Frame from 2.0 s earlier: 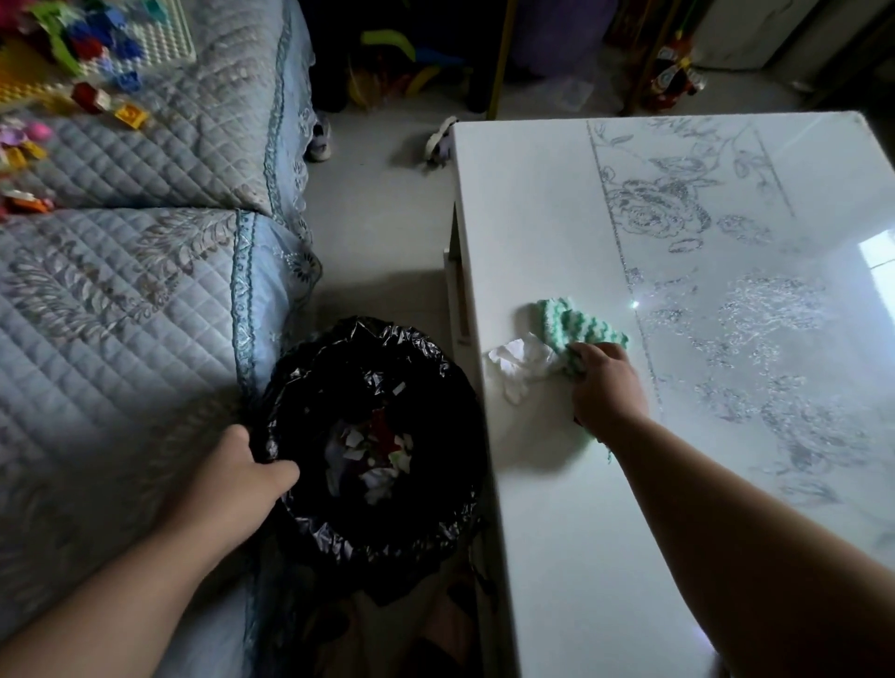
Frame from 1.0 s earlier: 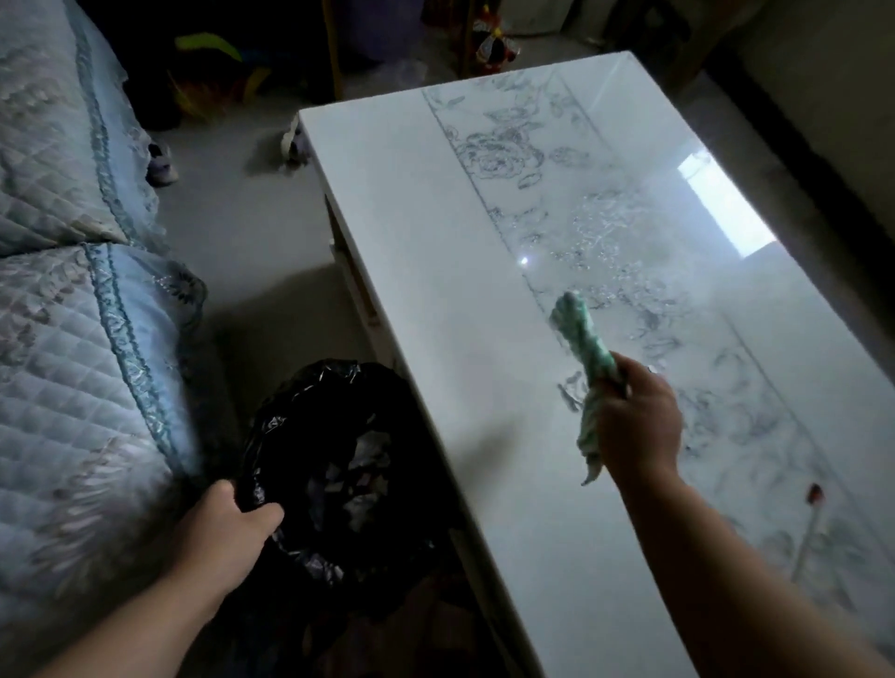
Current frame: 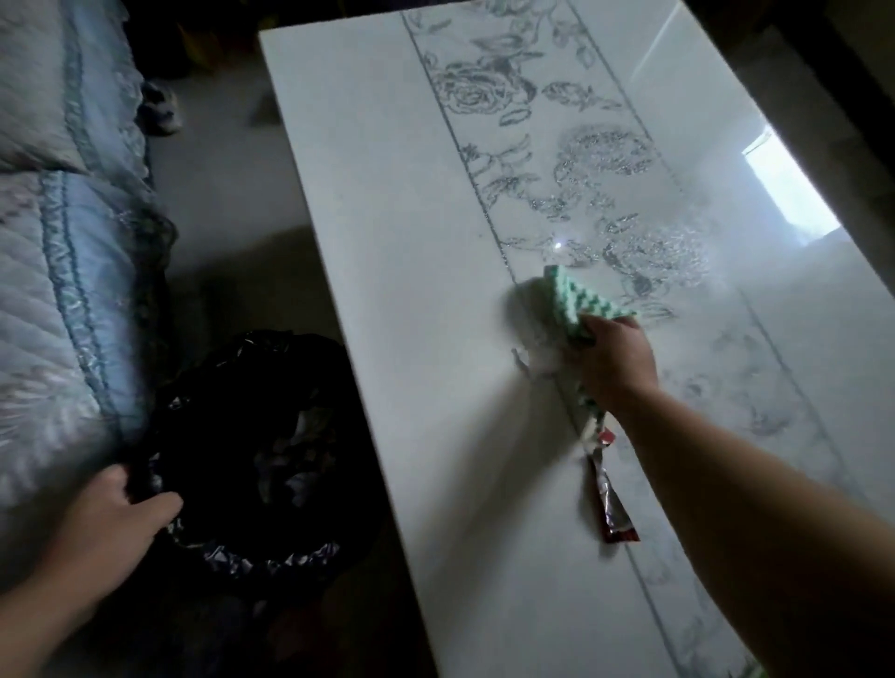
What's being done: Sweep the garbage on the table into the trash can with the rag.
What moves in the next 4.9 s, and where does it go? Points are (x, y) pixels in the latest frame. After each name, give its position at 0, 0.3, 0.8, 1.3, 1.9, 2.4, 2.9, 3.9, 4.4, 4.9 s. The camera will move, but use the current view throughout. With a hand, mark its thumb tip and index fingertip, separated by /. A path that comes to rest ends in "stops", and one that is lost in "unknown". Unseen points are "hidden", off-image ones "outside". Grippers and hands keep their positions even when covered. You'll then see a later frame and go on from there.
trash can with black bag: (262, 459) (266, 496) (261, 574) (281, 602) (291, 622) outside outside outside outside outside
green and white rag: (582, 310) (442, 358) (298, 479) (753, 549) (674, 418) (476, 505) (400, 665) outside outside (775, 622)
red and silver wrapper: (610, 496) (610, 496) (610, 496) (610, 496) (610, 496) (470, 583) hidden hidden hidden hidden
wooden stick: (803, 575) (803, 575) (803, 575) (803, 575) (803, 575) (803, 575) (803, 575) (803, 575) (748, 638) outside
small red wrapper scrap: (830, 514) (830, 514) (830, 514) (830, 514) (830, 514) (830, 514) (830, 514) (830, 514) (784, 564) (736, 615)
left hand: (171, 508)/(159, 504) (181, 530)/(156, 531) (165, 608)/(154, 598) (185, 660)/(157, 659) outside outside outside unknown
right hand: (582, 332)/(583, 320) (441, 386)/(439, 380) (317, 508)/(296, 484) (772, 583)/(749, 544) (662, 446)/(672, 414) (482, 536)/(477, 508) outside/(398, 660) outside unknown

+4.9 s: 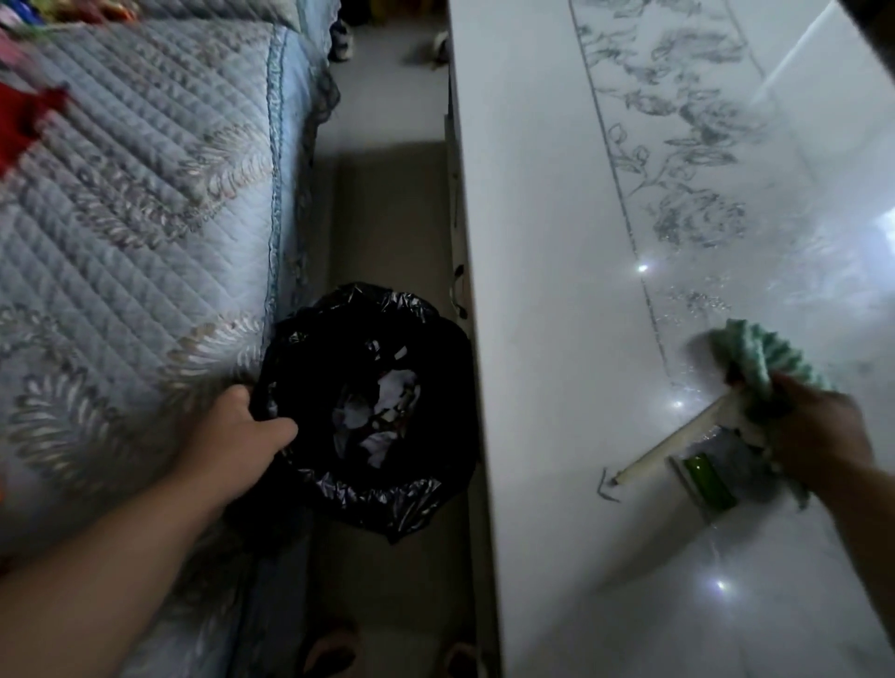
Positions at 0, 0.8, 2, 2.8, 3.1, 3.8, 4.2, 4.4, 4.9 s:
trash can with black bag: (366, 408) (361, 494) (381, 540) outside outside outside outside outside outside
green and white rag: (766, 366) (589, 387) (488, 452) (774, 561) outside outside outside outside outside
wooden stick: (674, 439) (480, 431) hidden hidden hidden hidden hidden hidden hidden
green and silver packet: (722, 472) (509, 486) hidden hidden hidden hidden hidden hidden hidden
small red wrapper scrap: (733, 377) (552, 385) (452, 441) hidden hidden hidden hidden hidden hidden
left hand: (290, 425)/(275, 421) (298, 508)/(284, 490) (317, 553)/(304, 540) outside outside outside outside outside outside
right hand: (747, 407)/(755, 373) (583, 436)/(587, 385) (508, 486)/(489, 431) (830, 598)/(769, 556) outside outside outside outside outside

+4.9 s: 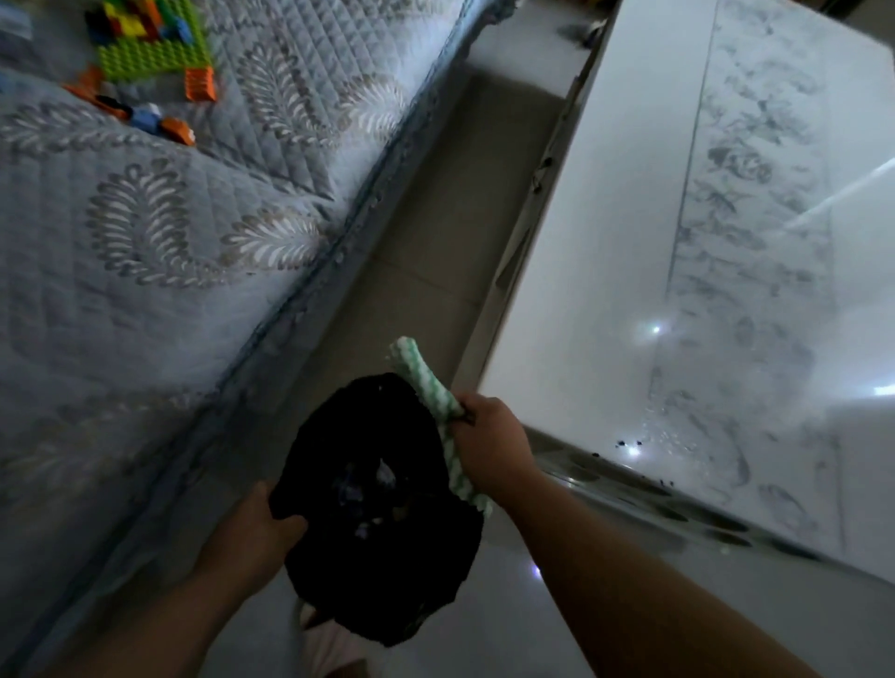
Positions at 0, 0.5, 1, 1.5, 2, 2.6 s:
trash can with black bag: (378, 506) (538, 592) (563, 608) (545, 587) (804, 639) (804, 639)
green and white rag: (439, 403) (669, 462) (752, 512) (821, 516) (869, 451) (739, 397)
left hand: (296, 523)/(287, 524) (452, 574)/(459, 585) (487, 566)/(487, 558) (491, 557)/(467, 528) (730, 468)/(722, 415) (747, 436)/(737, 395)
right hand: (457, 428)/(430, 409) (671, 478)/(669, 459) (753, 522)/(763, 512) (821, 527)/(837, 517) (883, 469)/(884, 436) (731, 454)/(726, 428)

